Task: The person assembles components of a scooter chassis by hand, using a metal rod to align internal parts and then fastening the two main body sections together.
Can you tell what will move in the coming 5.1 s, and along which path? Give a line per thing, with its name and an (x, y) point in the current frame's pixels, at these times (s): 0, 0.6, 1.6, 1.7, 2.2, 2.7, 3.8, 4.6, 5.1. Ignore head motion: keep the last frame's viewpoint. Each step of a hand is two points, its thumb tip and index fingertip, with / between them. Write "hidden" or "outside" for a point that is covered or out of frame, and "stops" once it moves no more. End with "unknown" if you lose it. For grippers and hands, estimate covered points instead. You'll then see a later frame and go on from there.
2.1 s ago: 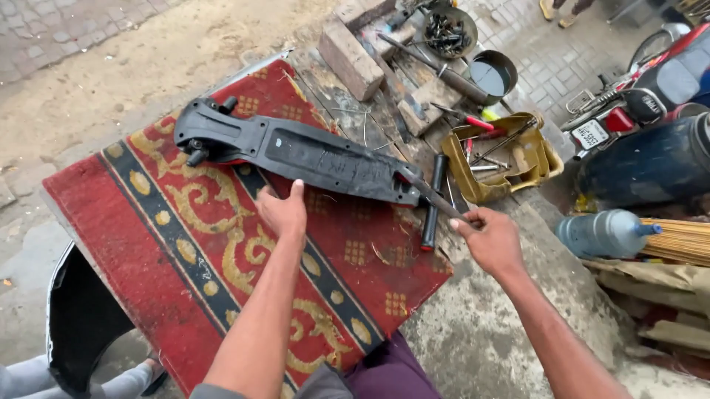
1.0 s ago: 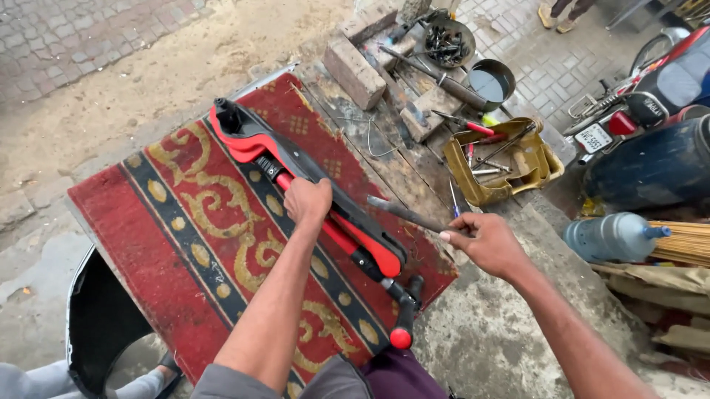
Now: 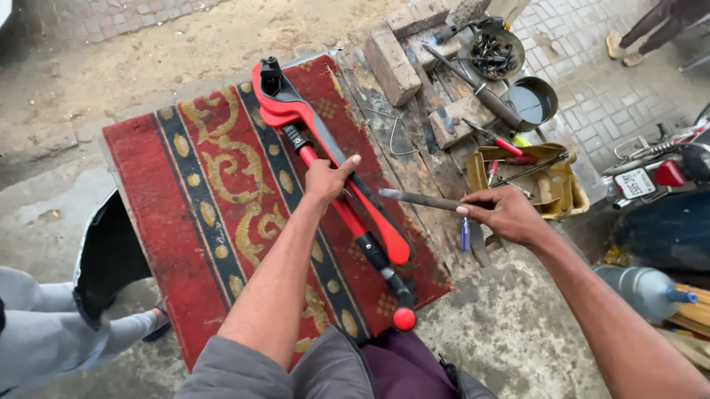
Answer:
right hand: (462, 215)/(459, 209) (454, 210)/(449, 203) (457, 204)/(455, 204) (454, 201)/(452, 201) (461, 198)/(460, 201) (463, 200)/(463, 204) (457, 200)/(459, 204) (461, 199)/(462, 201) (464, 202)/(464, 203)

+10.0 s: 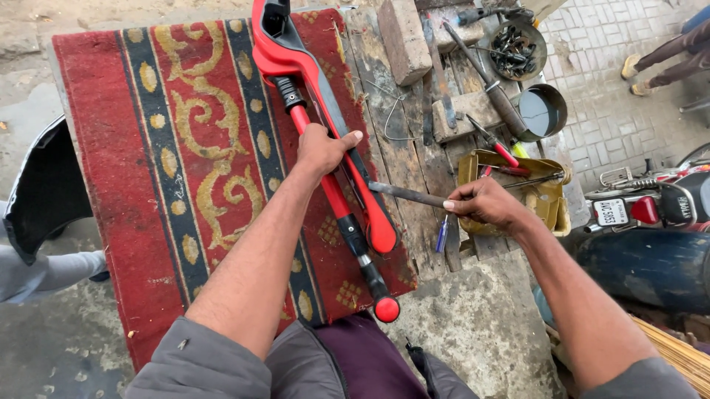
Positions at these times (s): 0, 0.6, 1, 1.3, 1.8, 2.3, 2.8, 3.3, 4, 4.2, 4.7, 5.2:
flat metal file: (418, 196) (414, 186) (412, 193) (414, 192) (413, 182) (413, 191) (417, 190) (426, 180) (388, 203) (386, 205) (384, 207) (380, 202)
right hand: (447, 207)/(447, 209) (445, 200)/(446, 202) (446, 205)/(445, 207) (444, 206)/(445, 207) (440, 193)/(441, 195) (444, 196)/(444, 198) (449, 192)/(450, 195) (454, 194)/(455, 200) (406, 230)/(393, 244) (405, 232)/(392, 247) (407, 241)/(394, 253) (401, 230)/(384, 247)

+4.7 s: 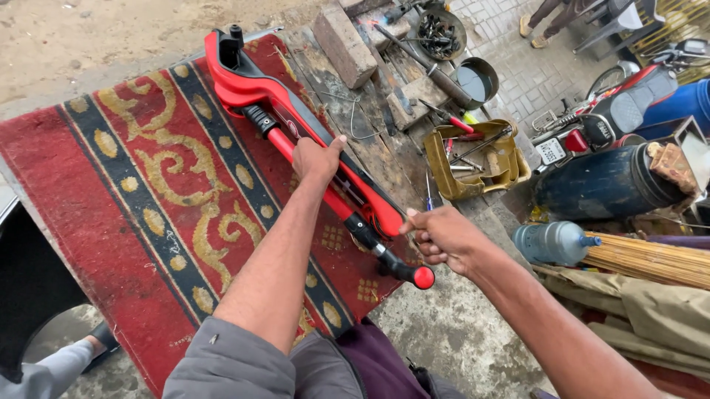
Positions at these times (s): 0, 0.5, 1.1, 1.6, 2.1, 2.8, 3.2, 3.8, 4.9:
flat metal file: (385, 196) (380, 193) (387, 199) (410, 176) (385, 183) (393, 171) (402, 174) (398, 171) (396, 165)
left hand: (346, 141)/(320, 150) (345, 142)/(319, 151) (342, 142)/(317, 152) (339, 143)/(315, 155) (332, 146)/(320, 159) stops
right hand: (414, 219)/(406, 233) (406, 212)/(396, 232) (415, 212)/(408, 232) (433, 190)/(429, 202) (412, 187)/(410, 195) (422, 169)/(419, 174) (430, 169)/(431, 175) (427, 170)/(427, 176) (428, 162)/(425, 164)

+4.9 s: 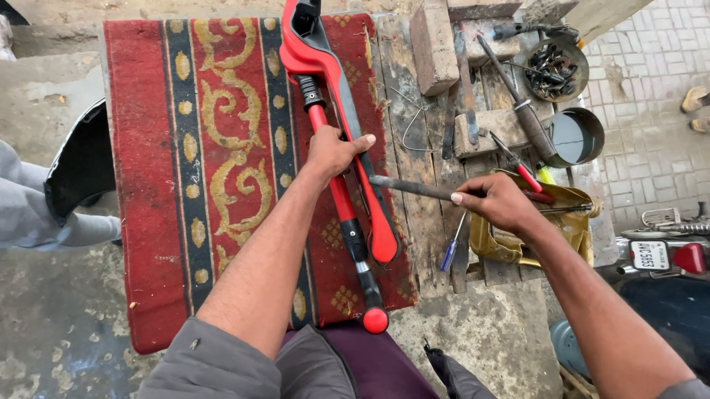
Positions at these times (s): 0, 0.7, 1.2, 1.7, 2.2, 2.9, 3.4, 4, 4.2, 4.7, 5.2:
flat metal file: (422, 190) (420, 189) (421, 200) (429, 196) (426, 202) (419, 197) (415, 194) (415, 183) (417, 200) (418, 207) (410, 199)
right hand: (457, 201)/(453, 202) (458, 195)/(452, 200) (456, 206)/(453, 211) (461, 209)/(459, 213) (458, 214)/(456, 219) (448, 210)/(447, 216) (446, 207)/(445, 212) (450, 199)/(446, 198) (455, 208)/(450, 209) (453, 214)/(447, 218) (444, 211)/(440, 215)

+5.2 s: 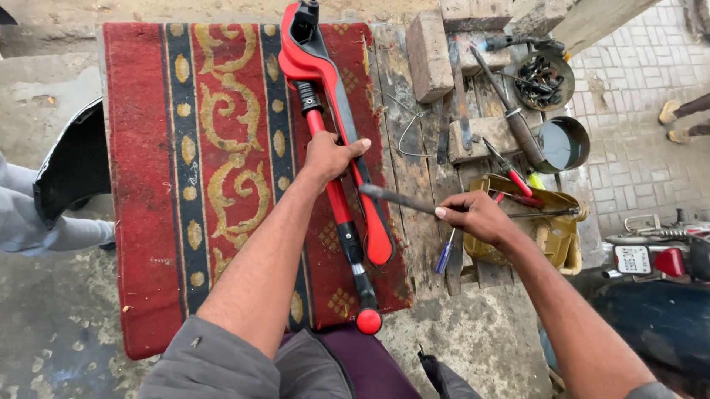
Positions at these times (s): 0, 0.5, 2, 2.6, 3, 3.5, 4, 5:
red and black folded scooter: (335, 145) (339, 145) (353, 146) (348, 147) (332, 149) (327, 153) (334, 150) (336, 149)
flat metal file: (408, 202) (471, 186) (477, 81) (477, 99) stops
long metal rod with wooden handle: (511, 112) (511, 112) (511, 112) (539, 104) (502, 182) (459, 238) (471, 219) (477, 206)
left hand: (361, 146)/(347, 156) (369, 145)/(351, 154) (379, 145)/(360, 142) (373, 147)/(359, 147) (355, 145)/(346, 148) (352, 145)/(343, 148) (357, 146)/(347, 153) (362, 146)/(351, 154)
right hand: (440, 213)/(437, 218) (487, 216)/(483, 214) (479, 109)/(479, 114) (505, 130)/(511, 128) (482, 196)/(481, 185) (458, 249)/(455, 229) (475, 231)/(467, 209) (484, 217)/(477, 199)

